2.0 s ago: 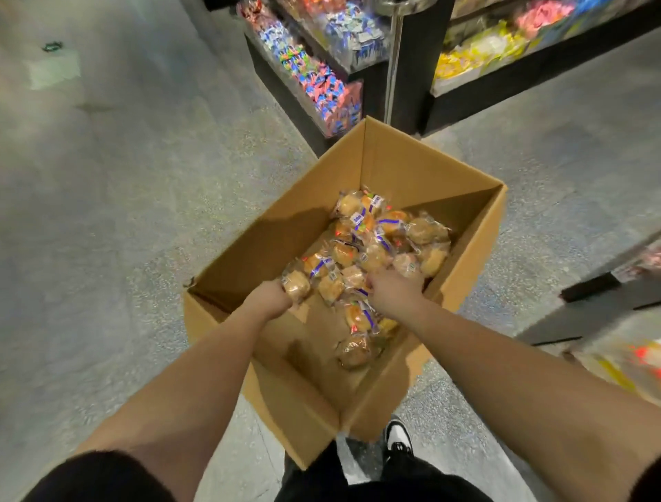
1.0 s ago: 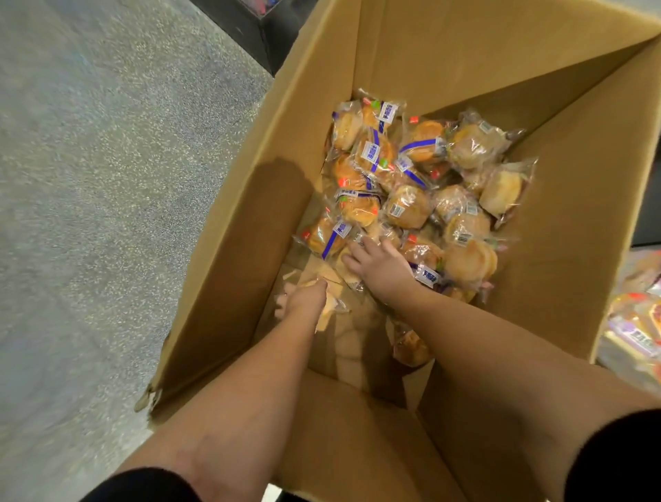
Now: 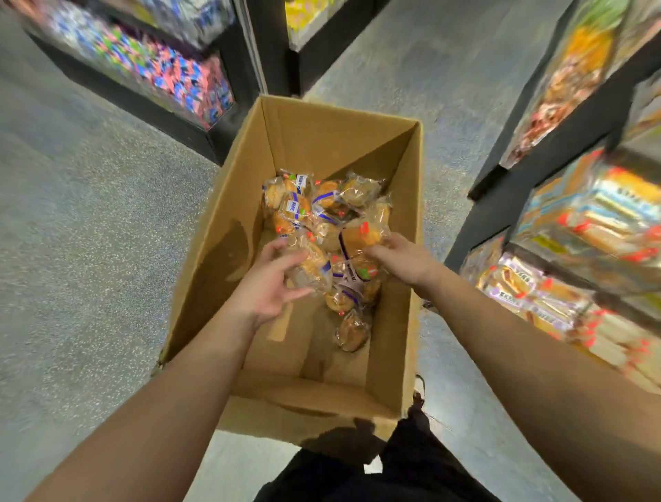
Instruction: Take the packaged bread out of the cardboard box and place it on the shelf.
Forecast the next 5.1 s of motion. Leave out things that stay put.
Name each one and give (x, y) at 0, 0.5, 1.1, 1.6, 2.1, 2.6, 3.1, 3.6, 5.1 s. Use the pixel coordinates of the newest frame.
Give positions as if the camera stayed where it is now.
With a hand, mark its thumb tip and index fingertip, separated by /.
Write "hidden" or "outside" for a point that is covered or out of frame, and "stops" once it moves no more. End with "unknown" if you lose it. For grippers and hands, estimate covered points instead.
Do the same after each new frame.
packaged bread with purple stripe: (312, 264) (598, 316) outside outside outside outside outside outside outside
packaged bread with purple stripe: (362, 234) (629, 313) outside outside outside outside outside outside outside
left hand: (309, 255)/(296, 243) (607, 316)/(597, 283) outside outside outside outside outside outside outside
right hand: (369, 253)/(373, 250) outside outside outside outside outside outside outside outside

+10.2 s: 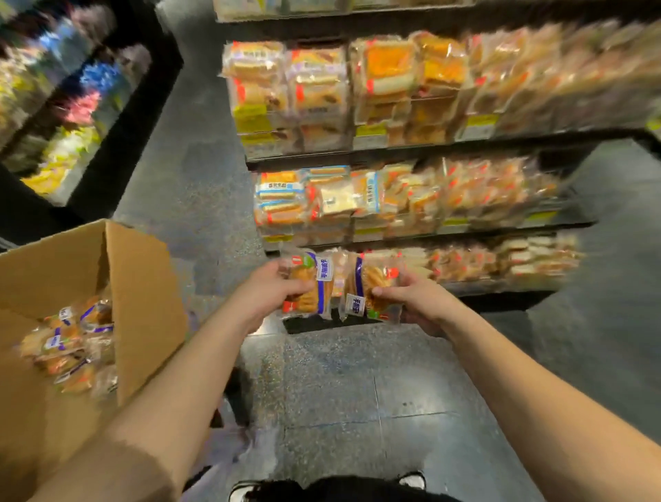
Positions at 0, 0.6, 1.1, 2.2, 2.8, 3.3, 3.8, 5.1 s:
packaged bread with purple stripe: (308, 283) (553, 250) (585, 189) (568, 175) (534, 198) (526, 203) (536, 197) hidden
packaged bread with purple stripe: (370, 287) (654, 288) outside (600, 171) (559, 193) (552, 199) (558, 196) hidden
left hand: (309, 292)/(302, 281) (580, 250)/(545, 229) (607, 183)/(582, 168) (573, 172)/(565, 170) (529, 193)/(527, 185) (520, 197)/(517, 184) (529, 190)/(526, 185) (291, 311)/(291, 318)
right hand: (369, 296)/(372, 278) (652, 291)/outside outside (608, 174)/(603, 166) (566, 195)/(555, 188) (559, 197)/(548, 190) (567, 189)/(552, 180) (348, 249)/(338, 242)

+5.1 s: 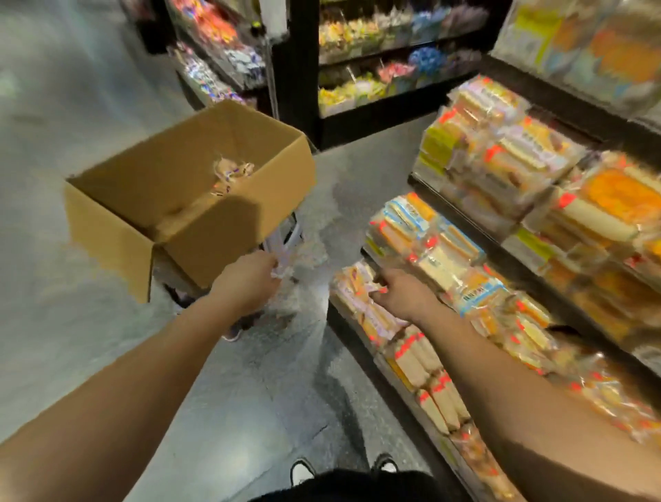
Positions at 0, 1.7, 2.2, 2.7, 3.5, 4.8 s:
packaged bread with purple stripe: hidden (204, 246) (200, 243) (196, 240) (188, 128) (392, 356)
packaged bread with purple stripe: hidden (215, 221) (214, 215) (213, 209) (226, 112) (407, 450)
left hand: (278, 274)/(271, 277) (196, 240)/(197, 247) unknown
right hand: (370, 294)/(376, 284) (225, 211)/(230, 210) unknown

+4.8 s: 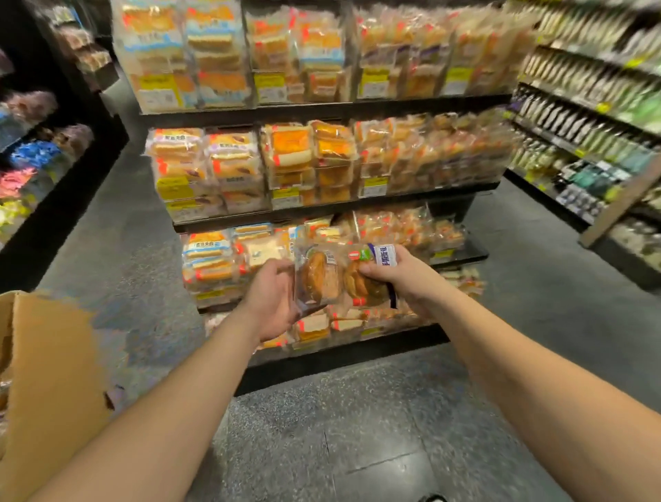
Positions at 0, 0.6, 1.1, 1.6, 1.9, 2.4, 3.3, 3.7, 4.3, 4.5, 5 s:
packaged bread with purple stripe: (318, 276) (524, 240) (546, 231) (494, 201) (486, 205) (465, 205) (450, 234) (452, 234) (454, 232) (454, 232) hidden
packaged bread with purple stripe: (369, 276) (567, 240) (552, 208) (511, 188) (496, 196) (489, 201) (466, 235) (464, 239) (465, 235) (465, 235) hidden
left hand: (289, 261)/(319, 269) (518, 246)/(516, 240) (540, 241)/(541, 225) (492, 212)/(494, 202) (482, 216)/(484, 207) (468, 216)/(452, 204) (451, 239)/(442, 237) unknown
right hand: (355, 273)/(367, 256) (554, 234)/(549, 228) (543, 211)/(533, 214) (520, 191)/(510, 169) (497, 209)/(484, 202) (491, 210)/(488, 203) (469, 239)/(462, 234) (469, 240)/(460, 239) (470, 235)/(458, 230) (478, 220)/(468, 216) (452, 219)/(441, 218)

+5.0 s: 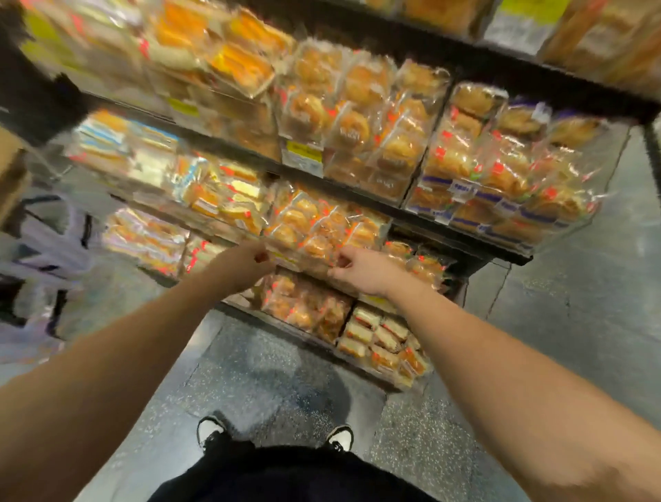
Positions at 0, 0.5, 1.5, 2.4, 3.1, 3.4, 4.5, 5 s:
left hand: (274, 264)/(267, 266) outside outside outside outside outside outside outside
right hand: (326, 270)/(333, 257) (34, 269)/(45, 250) outside outside outside outside outside outside

